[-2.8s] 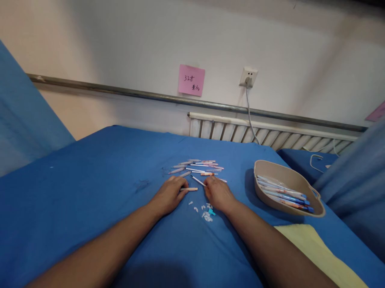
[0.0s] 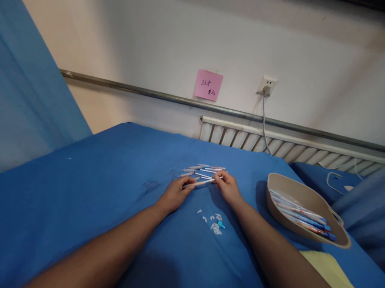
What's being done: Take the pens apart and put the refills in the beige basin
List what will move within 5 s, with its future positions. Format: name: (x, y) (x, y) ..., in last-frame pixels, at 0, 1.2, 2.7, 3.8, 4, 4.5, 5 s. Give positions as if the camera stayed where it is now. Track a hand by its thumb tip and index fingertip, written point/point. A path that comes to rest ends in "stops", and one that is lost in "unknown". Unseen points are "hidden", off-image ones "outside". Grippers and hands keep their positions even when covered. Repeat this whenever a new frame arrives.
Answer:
pale peach pen barrel: (192, 185) (194, 181) (195, 181) (182, 170) (177, 169) (186, 170) (189, 167)
white refill with dark tip: (207, 182) (214, 171) (211, 170) (208, 171) (209, 170) (219, 175) (216, 180)
left hand: (196, 186)/(198, 186) (195, 183)/(196, 182) (196, 183)/(196, 183) (182, 172)/(183, 172) (180, 172)/(181, 171) (187, 173)/(188, 175) (193, 170)/(192, 172)
right hand: (214, 175)/(213, 180) (222, 169)/(220, 172) (219, 168)/(216, 171) (210, 169)/(211, 170) (211, 169)/(213, 170) (224, 179)/(225, 180) (223, 181)/(223, 182)

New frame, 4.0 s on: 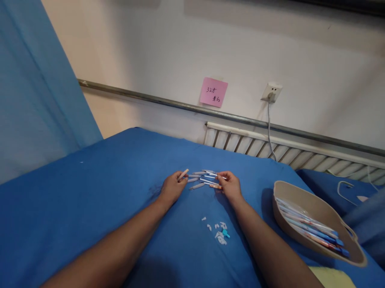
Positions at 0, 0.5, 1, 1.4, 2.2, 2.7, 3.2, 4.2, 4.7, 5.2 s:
pale peach pen barrel: (183, 174) (191, 175) (195, 172) (194, 172) (196, 172) (194, 169) (190, 188) (193, 189) (197, 192) (198, 194)
white refill with dark tip: (215, 176) (224, 182) (222, 186) (222, 186) (222, 188) (222, 188) (218, 197) (218, 195) (211, 204) (211, 204)
left hand: (186, 177)/(186, 176) (192, 178)/(194, 180) (198, 175)/(198, 177) (196, 175)/(198, 174) (197, 175)/(198, 175) (197, 171)/(195, 173) (201, 194)/(199, 195) (206, 196)/(203, 195) (208, 200)/(204, 201) (210, 205)/(208, 200)
right hand: (217, 175)/(218, 176) (230, 186)/(230, 186) (229, 188)/(229, 189) (230, 188)/(230, 188) (228, 189)/(227, 190) (227, 188)/(227, 190) (224, 195)/(224, 196) (223, 193)/(224, 196) (213, 207)/(210, 202) (213, 209)/(205, 201)

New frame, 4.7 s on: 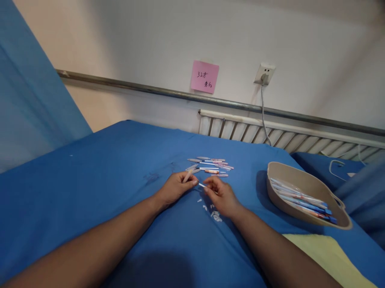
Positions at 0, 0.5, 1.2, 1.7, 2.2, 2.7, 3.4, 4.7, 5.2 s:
pale peach pen barrel: (188, 176) (190, 178) (192, 178) (192, 179) (194, 185) (210, 203) (197, 190) (190, 183) (190, 183)
white refill with dark tip: (204, 186) (203, 186) (208, 183) (209, 182) (205, 187) (204, 183) (201, 177) (194, 170) (194, 169)
left hand: (200, 183)/(197, 185) (202, 187)/(200, 183) (196, 178)/(200, 181) (196, 180)/(199, 182) (199, 186)/(202, 187) (213, 206)/(217, 207) (203, 182)/(205, 184) (195, 175)/(196, 174) (196, 175)/(197, 174)
right hand: (205, 189)/(203, 185) (205, 191)/(198, 184) (209, 185)/(205, 181) (210, 185)/(205, 181) (209, 189)/(205, 189) (216, 178)/(204, 182) (227, 168)/(226, 169) (223, 179)/(221, 178) (213, 175)/(211, 171)

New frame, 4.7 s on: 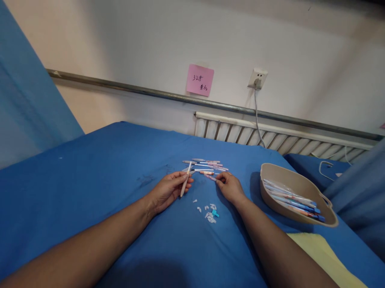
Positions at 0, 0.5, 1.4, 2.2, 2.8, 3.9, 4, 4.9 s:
pale peach pen barrel: (184, 186) (185, 186) (188, 184) (194, 191) (193, 198) (196, 195) (197, 196) (194, 195)
white refill with dark tip: (188, 172) (189, 171) (197, 180) (204, 190) hidden hidden hidden hidden
orange patterned pen upper barrel: (206, 173) (206, 173) (216, 176) (216, 189) (212, 197) stops
left hand: (189, 177)/(190, 176) (191, 177)/(192, 177) (195, 185)/(196, 185) (199, 193)/(201, 193) (201, 200)/(204, 200) (198, 188)/(195, 200) (201, 193)/(195, 198) (201, 196)/(201, 187)
right hand: (218, 181)/(216, 180) (208, 177)/(206, 173) (217, 178)/(216, 178) (219, 188)/(218, 188) (211, 199)/(211, 199) stops

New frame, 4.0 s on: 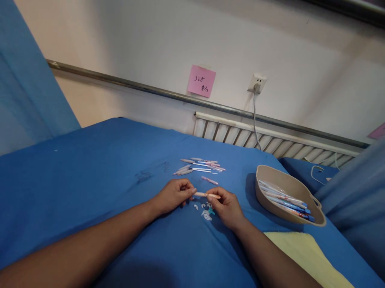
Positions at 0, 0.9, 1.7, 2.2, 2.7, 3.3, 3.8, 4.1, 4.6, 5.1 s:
pale peach pen barrel: (194, 194) (191, 192) (196, 193) (191, 181) (190, 179) (190, 183) (196, 190) (197, 190) (196, 192) (197, 195)
orange patterned pen upper barrel: (209, 195) (210, 195) (207, 191) (198, 172) (197, 172) (198, 175) (206, 185) (207, 186) (208, 189) (207, 191)
small white pen plunger: (215, 174) (215, 174) (215, 174) (215, 174) (217, 172) (220, 171) (215, 183) (216, 184) (215, 187) hidden
left hand: (199, 190)/(192, 196) (199, 194)/(199, 185) (201, 196)/(200, 199) (196, 182)/(195, 179) (195, 182)/(194, 180) (196, 185)/(196, 183) (199, 194)/(202, 194) (199, 194)/(203, 194) (198, 196)/(204, 196) (201, 197)/(205, 199)
right hand: (208, 197)/(206, 198) (208, 196)/(206, 197) (217, 188)/(214, 185) (215, 193)/(216, 196) (214, 174)/(210, 171) (222, 172)/(222, 170) (217, 183)/(218, 185) (219, 183)/(217, 184) (219, 187)/(215, 188) (215, 187)/(213, 191)

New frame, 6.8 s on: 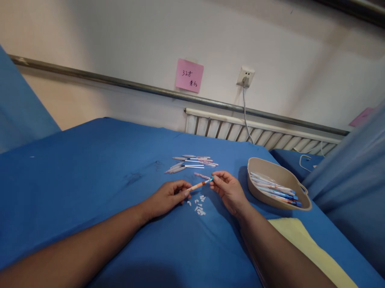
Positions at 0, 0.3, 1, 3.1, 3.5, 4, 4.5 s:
orange patterned pen upper barrel: (200, 185) (200, 185) (203, 184) (285, 198) stops
turquoise pen topper: (210, 180) (209, 181) (210, 181) (296, 199) stops
left hand: (192, 193)/(195, 193) (192, 193)/(195, 193) (194, 192)/(196, 194) (212, 170)/(211, 169) (165, 170)/(166, 167) (175, 176)/(178, 169) (173, 180)/(178, 177)
right hand: (214, 178)/(215, 175) (212, 180)/(213, 177) (202, 184)/(205, 177) (211, 171)/(207, 174) (218, 171)/(216, 173) (211, 173)/(208, 169) (199, 173)/(196, 171)

